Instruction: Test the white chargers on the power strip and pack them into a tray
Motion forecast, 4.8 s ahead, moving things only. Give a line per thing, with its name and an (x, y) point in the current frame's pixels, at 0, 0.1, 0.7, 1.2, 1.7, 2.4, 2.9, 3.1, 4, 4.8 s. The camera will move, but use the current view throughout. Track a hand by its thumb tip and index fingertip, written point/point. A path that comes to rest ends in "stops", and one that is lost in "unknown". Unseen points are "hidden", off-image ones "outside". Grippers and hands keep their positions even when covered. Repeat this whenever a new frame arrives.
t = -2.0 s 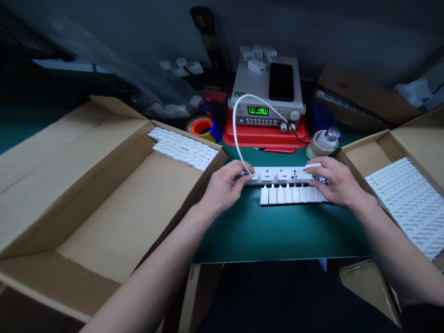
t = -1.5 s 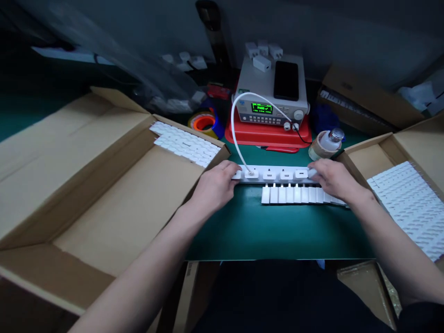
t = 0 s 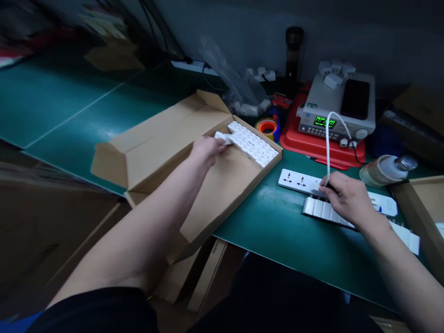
white test cable: (328, 120) (335, 116) (333, 124) (333, 126) (322, 151) (314, 157) (354, 154) (331, 162) (377, 143) (352, 148)
pair of white chargers: (321, 188) (321, 188) (321, 188) (321, 188) (321, 188) (321, 188) (336, 194) (336, 194) (256, 166) (256, 166)
pair of white chargers: (313, 207) (313, 207) (315, 206) (312, 207) (311, 182) (305, 183) (304, 179) stops
pair of white chargers: (330, 212) (330, 212) (330, 212) (330, 212) (330, 212) (330, 212) (330, 212) (330, 212) (330, 212) (326, 188)
right hand: (322, 185)/(320, 189) (328, 184)/(326, 186) (342, 191)/(341, 195) (344, 191)/(340, 195) (368, 195)/(358, 195) (361, 192)/(355, 193) (385, 195)/(381, 194) (387, 197)/(384, 195) (379, 192)/(382, 195) (374, 197)/(379, 203)

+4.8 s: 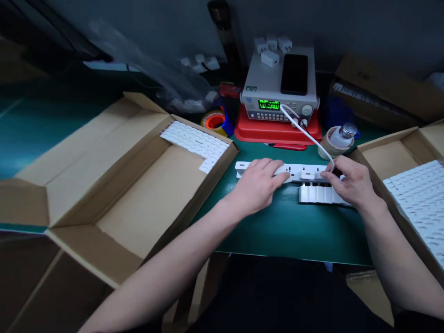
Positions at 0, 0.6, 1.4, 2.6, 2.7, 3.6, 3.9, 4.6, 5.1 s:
white test cable: (298, 127) (297, 125) (316, 121) (231, 104) (234, 98) (244, 96) (245, 93) (238, 94) (238, 94)
pair of white chargers: (314, 174) (314, 174) (327, 177) (191, 159) stops
pair of white chargers: hidden hidden hidden (360, 200) (360, 200) (330, 199) (324, 170) (314, 174) (310, 172)
left hand: (277, 184)/(288, 178) (268, 173)/(280, 168) (317, 181)/(321, 168) unknown
right hand: (323, 171)/(329, 175) (324, 171)/(328, 175) (328, 169)/(329, 168) (243, 165)/(233, 158) (248, 165)/(240, 150) (330, 205)/(330, 188) (322, 181)/(317, 174) (317, 177)/(311, 170) (303, 177)/(298, 161)

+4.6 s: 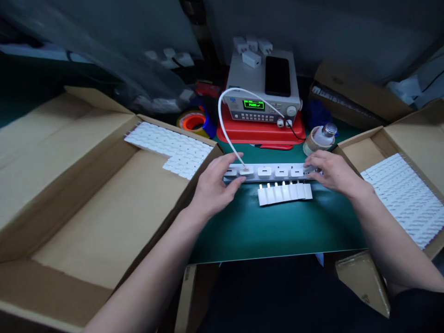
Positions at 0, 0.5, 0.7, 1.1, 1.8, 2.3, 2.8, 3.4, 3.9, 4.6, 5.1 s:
white test cable: (224, 93) (224, 93) (221, 93) (248, 105) (234, 122) (233, 123) (240, 135) (240, 133) (267, 126) (251, 139) (254, 142)
pair of white chargers: (239, 171) (236, 176) (248, 173) (248, 173) (145, 160) (153, 157) (153, 157) (153, 157) (153, 157) (153, 157) hidden
pair of white chargers: (273, 172) (273, 172) (273, 172) (273, 172) (273, 172) (273, 172) (273, 172) (273, 172) (273, 172) (284, 175) (218, 164)
pair of white chargers: (266, 196) (266, 196) (266, 196) (266, 196) (266, 196) (266, 196) (252, 197) (245, 170) (246, 171) (236, 170) (236, 170)
left hand: (242, 176)/(244, 157) (233, 182)/(236, 170) (247, 183)/(246, 165) (251, 185)/(248, 167) (153, 170)/(152, 158) (251, 207)/(247, 181) (250, 206)/(256, 193) (238, 173)/(248, 168) (247, 177)/(256, 158) (277, 180)/(281, 171) unknown
right hand: (306, 174)/(300, 168) (293, 175)/(287, 159) (250, 164)/(249, 156) (266, 165)/(262, 169) (265, 166)/(261, 168) (266, 165)/(263, 167) (285, 167)/(281, 171) (285, 168)/(281, 171) (295, 161)/(293, 163) (299, 164)/(295, 168) (298, 165)/(294, 164)

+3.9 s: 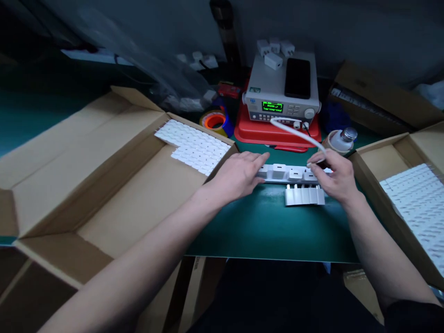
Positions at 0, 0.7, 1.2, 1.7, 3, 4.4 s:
white test cable: (286, 129) (268, 141) (270, 144) (288, 137) (314, 116) (330, 109)
pair of white chargers: (287, 172) (297, 178) (235, 163) (166, 146) stops
pair of white chargers: (314, 174) (314, 174) (314, 174) (314, 174) (314, 174) (331, 178)
pair of white chargers: (293, 196) (293, 196) (293, 196) (293, 196) (298, 172) (287, 173)
left hand: (261, 177)/(270, 159) (290, 183)/(295, 174) unknown
right hand: (311, 166)/(309, 168) (315, 169)/(310, 172) (313, 170)/(309, 169) (325, 167)/(324, 167) (328, 173)/(335, 178) (337, 169)/(337, 168)

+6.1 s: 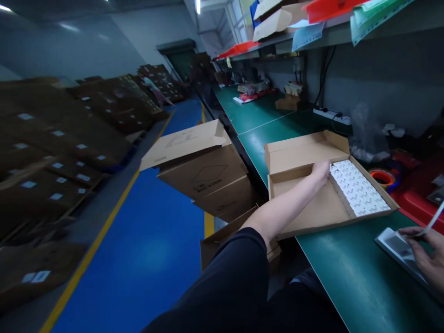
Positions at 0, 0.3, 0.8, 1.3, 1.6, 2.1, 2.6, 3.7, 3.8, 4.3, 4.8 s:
pair of white chargers: (398, 244) (398, 244) (398, 244) (398, 244) (398, 244) (398, 244) (405, 244) (419, 260) (422, 263) (384, 222) (347, 208)

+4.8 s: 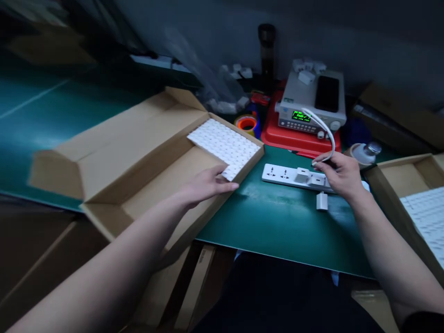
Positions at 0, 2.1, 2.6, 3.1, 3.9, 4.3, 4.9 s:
white test cable: (321, 122) (298, 150) stops
pair of white chargers: (309, 178) (213, 165) (248, 164) hidden hidden hidden hidden
single white charger: (322, 201) (322, 201) (322, 201) (329, 204) (305, 199) (311, 200) hidden
row of white chargers: hidden hidden hidden (411, 202) (399, 183) (373, 239) (362, 233)
left hand: (239, 184)/(231, 170) (218, 173)/(215, 163) unknown
right hand: (318, 163)/(314, 164) (338, 177)/(331, 179) (375, 189)/(380, 175) (398, 204)/(417, 195) (392, 193)/(409, 180) (366, 253)/(373, 215) (354, 250)/(353, 225)

